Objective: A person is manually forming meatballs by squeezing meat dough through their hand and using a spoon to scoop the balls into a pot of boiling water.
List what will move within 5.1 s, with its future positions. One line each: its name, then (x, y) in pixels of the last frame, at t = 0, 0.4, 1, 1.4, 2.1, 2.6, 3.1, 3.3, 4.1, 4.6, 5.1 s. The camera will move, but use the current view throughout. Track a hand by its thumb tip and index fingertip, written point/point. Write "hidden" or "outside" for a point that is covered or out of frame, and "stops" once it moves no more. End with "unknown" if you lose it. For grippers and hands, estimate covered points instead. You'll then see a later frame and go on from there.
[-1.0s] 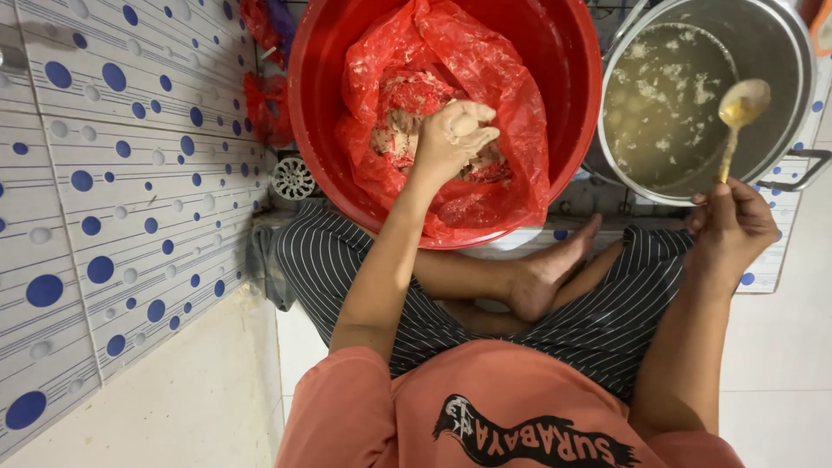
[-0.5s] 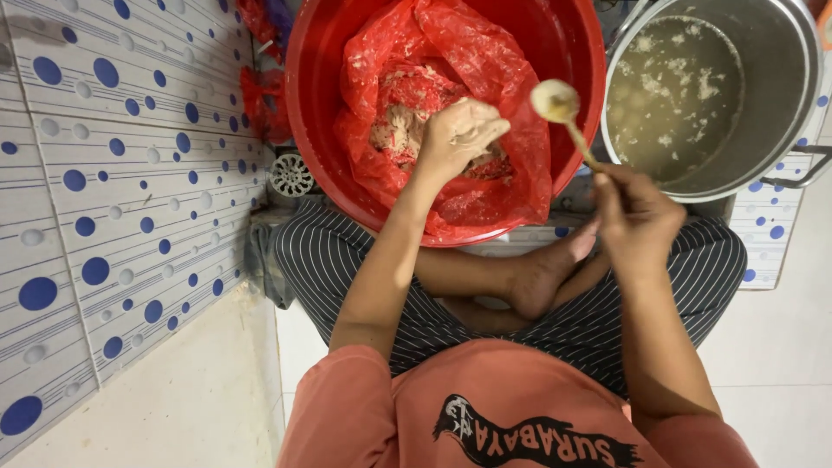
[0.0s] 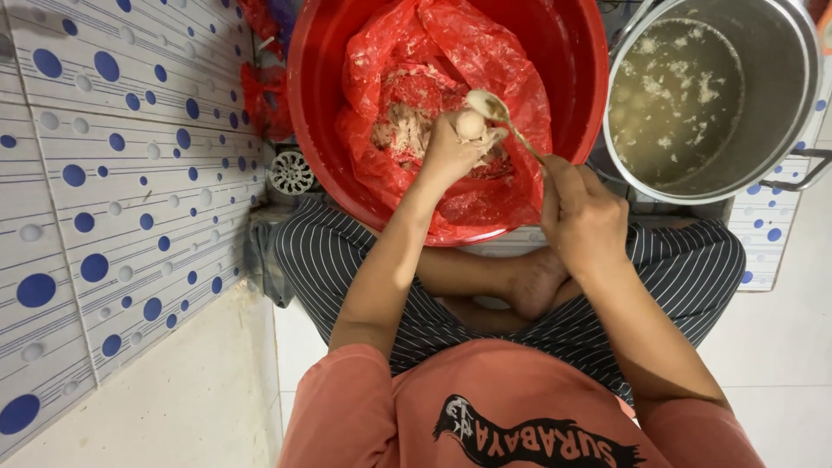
metal spoon: (511, 129) (508, 161) (650, 120) (524, 158) (482, 177) (469, 173) (503, 161) (561, 127) (606, 119) stops
pale round meatball: (469, 125) (483, 141) hidden hidden hidden hidden hidden hidden hidden hidden hidden
pinkish meat dough: (413, 131) (413, 131) (451, 133) (452, 135) (455, 137) (452, 134) (450, 137) (461, 143) stops
left hand: (502, 143)/(489, 129) (476, 142)/(474, 135) (455, 143)/(456, 132) (480, 117)/(458, 118) (459, 104)/(450, 104) (413, 89)/(440, 105) (444, 107)/(445, 108) (442, 96)/(432, 97) (472, 125)/(457, 112) (476, 125)/(475, 108) (470, 114)/(466, 130)
right hand: (549, 171)/(545, 165) (542, 191)/(537, 187) (667, 142)/(659, 139) (549, 195)/(544, 190) (498, 202)/(492, 193) (518, 214)/(504, 200) (542, 195)/(520, 183) (585, 173)/(580, 162) (621, 169)/(621, 158) stops

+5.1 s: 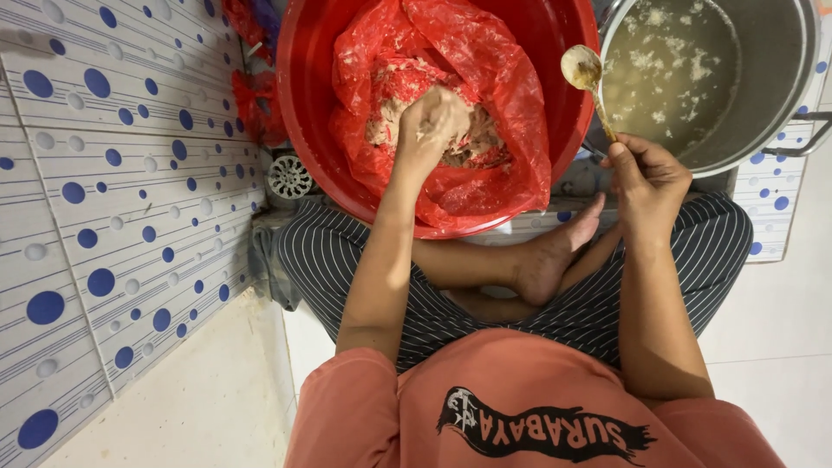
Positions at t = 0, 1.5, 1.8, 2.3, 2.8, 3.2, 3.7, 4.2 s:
metal spoon: (595, 95) (485, 139) (539, 128) (645, 89) (680, 99) (722, 123) (740, 120) (750, 117)
pale round meatball: hidden (453, 123) (514, 105) hidden hidden hidden hidden hidden
pinkish meat dough: (449, 137) (449, 137) (449, 137) (446, 123) (437, 123) (458, 126) stops
left hand: (457, 104)/(455, 121) (468, 133)/(462, 129) (446, 141)/(439, 125) (424, 146)/(435, 123) (428, 151)/(443, 131) (458, 128)/(450, 122) (435, 103)/(424, 96) (452, 102)/(464, 117)
right hand: (614, 143)/(613, 136) (516, 168)/(510, 162) (576, 168)/(568, 161) (660, 114)/(658, 105) (701, 135)/(699, 118) (735, 164)/(730, 156) (735, 166)/(734, 162) (741, 163)/(737, 159)

